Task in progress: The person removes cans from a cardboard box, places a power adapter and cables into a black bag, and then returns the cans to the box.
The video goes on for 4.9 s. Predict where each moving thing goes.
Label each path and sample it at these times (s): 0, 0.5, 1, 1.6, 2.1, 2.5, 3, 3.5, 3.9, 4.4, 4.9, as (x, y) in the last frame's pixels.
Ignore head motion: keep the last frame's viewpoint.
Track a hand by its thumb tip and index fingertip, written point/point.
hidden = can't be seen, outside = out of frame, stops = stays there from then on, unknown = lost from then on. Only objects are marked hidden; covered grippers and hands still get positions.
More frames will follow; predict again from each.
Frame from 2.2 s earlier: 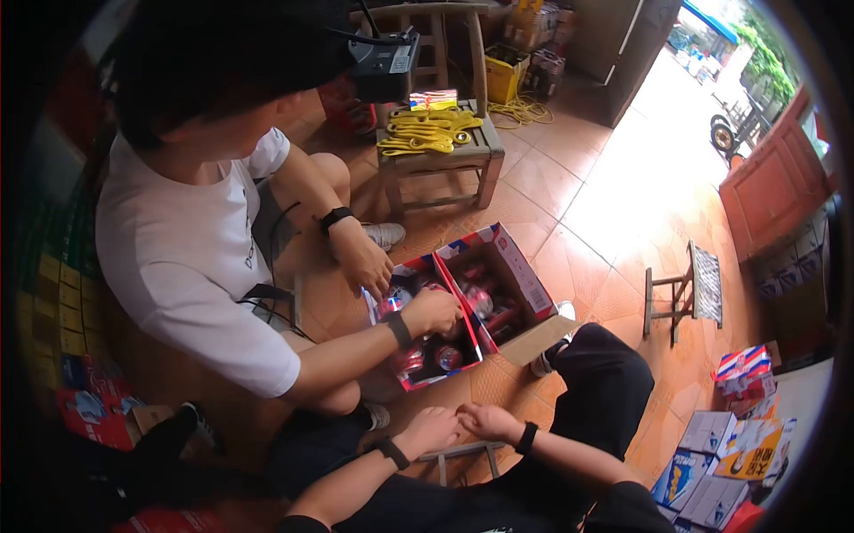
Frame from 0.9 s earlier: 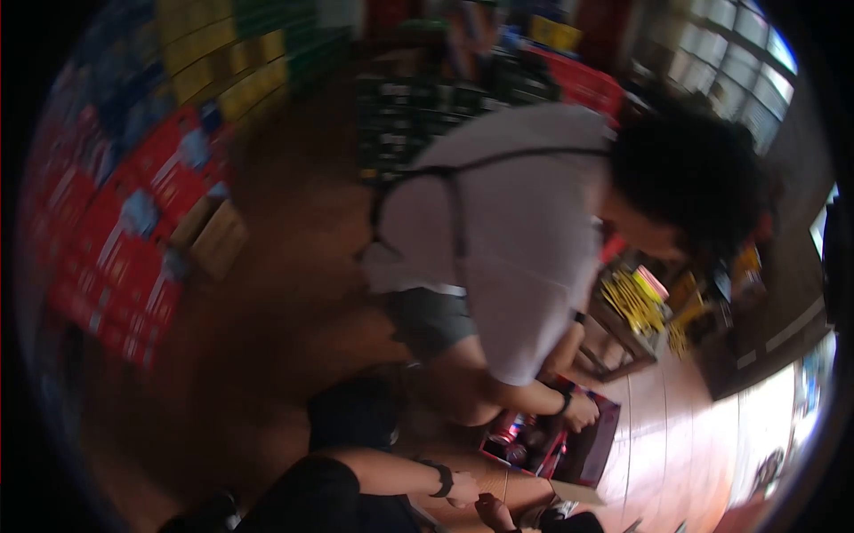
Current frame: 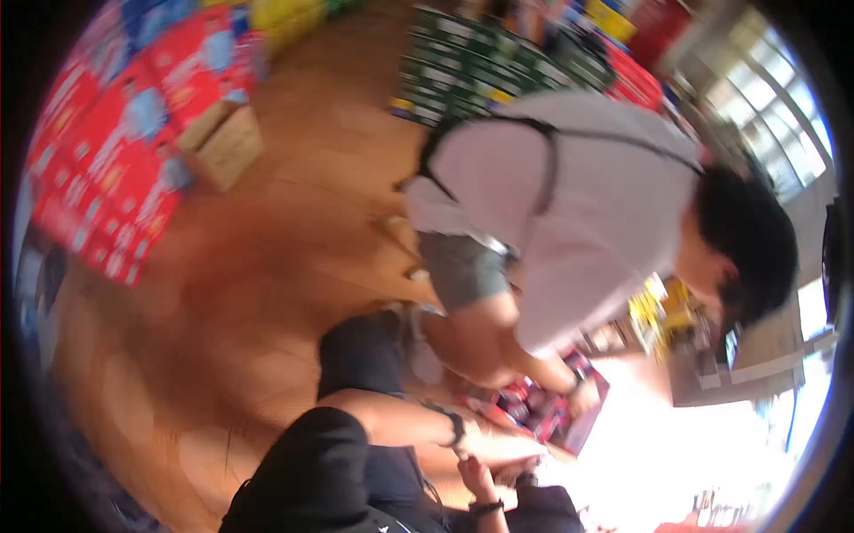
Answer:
right hand: (459, 463)/(463, 463) (497, 471)/(492, 466) (485, 471)/(482, 467) (469, 466)/(467, 462) (470, 466)/(467, 463) (471, 464)/(468, 460) (485, 466)/(484, 461) (483, 466)/(480, 463) (476, 463)/(473, 460) (507, 458)/(500, 455) (543, 452)/(538, 455)

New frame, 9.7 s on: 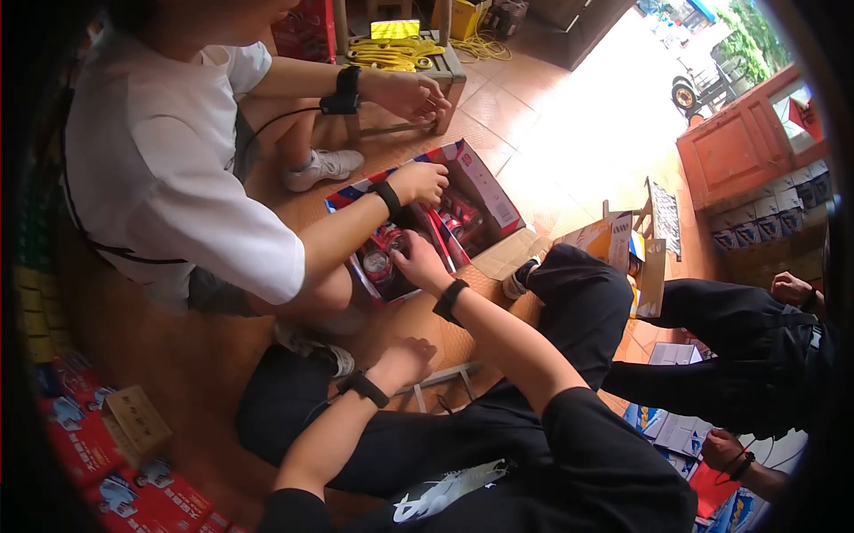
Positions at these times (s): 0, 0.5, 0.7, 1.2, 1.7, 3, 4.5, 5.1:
red drink can: (391, 240) (386, 239) (391, 240) (442, 237) (484, 239) (476, 241) stops
left hand: (431, 367)/(429, 352) (418, 361)/(416, 349) (422, 357)/(421, 344) (426, 360)/(422, 347) (426, 362)/(426, 347) (421, 373)/(420, 360) (425, 301)/(420, 295) (424, 272)/(404, 280)
right hand: (394, 252)/(405, 231) (380, 246)/(397, 228) (385, 251)/(397, 228) (451, 262)/(465, 225) (495, 250)/(507, 223) (418, 317)/(415, 295) (454, 340)/(453, 335) (451, 332)/(448, 329)

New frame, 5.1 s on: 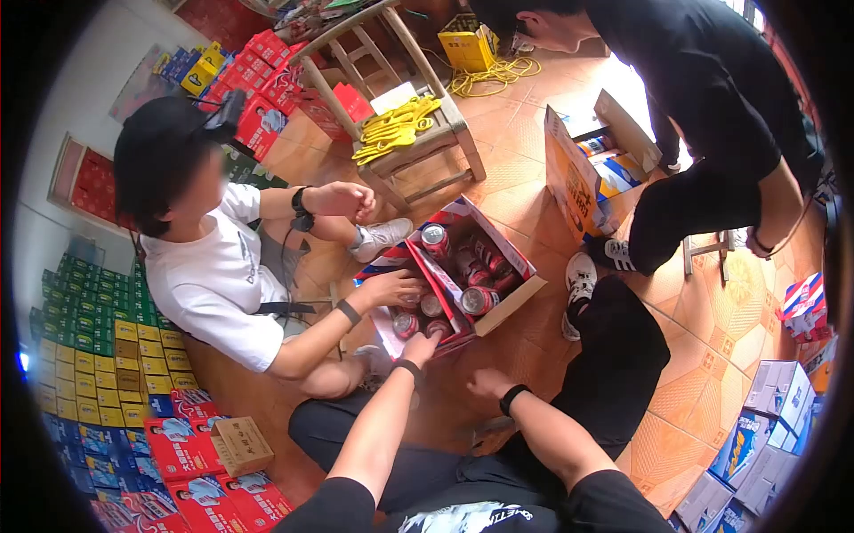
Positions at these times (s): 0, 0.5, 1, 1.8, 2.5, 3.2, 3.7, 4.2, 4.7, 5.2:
red drink can: (438, 329) (438, 329) (408, 349) hidden hidden (448, 389) stops
red drink can: (404, 324) (404, 324) (404, 324) (404, 324) (404, 324) (404, 324) (412, 315) (417, 384) hidden hidden
left hand: (437, 332)/(427, 338) (446, 319)/(443, 326) (408, 371)/(403, 373) (464, 403)/(456, 398) (463, 394)/(456, 391) (415, 335)/(412, 337) (425, 313)/(402, 316) (417, 400)/(397, 367) (478, 372)/(471, 366) (478, 379)/(473, 362)
right hand: (469, 386)/(473, 382) (465, 381)/(469, 377) (484, 377)/(491, 372) (471, 416)/(468, 387) (485, 387)/(491, 381) (469, 377)/(474, 370) (475, 369)/(480, 364) (476, 381)/(481, 377) (482, 372)/(487, 369) (480, 381)/(487, 379)

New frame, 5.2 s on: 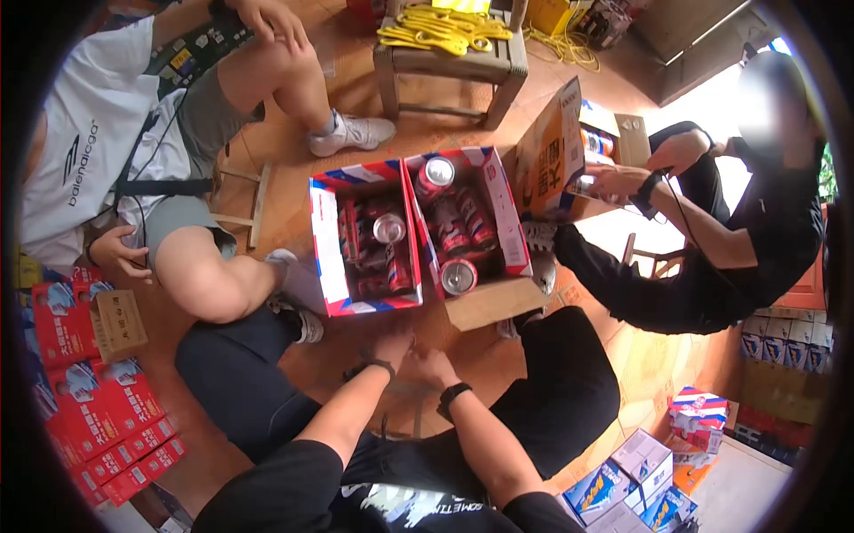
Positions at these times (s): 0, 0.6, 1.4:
left hand: (404, 344)/(405, 325) (384, 276)/(380, 270) (382, 210)/(386, 214)

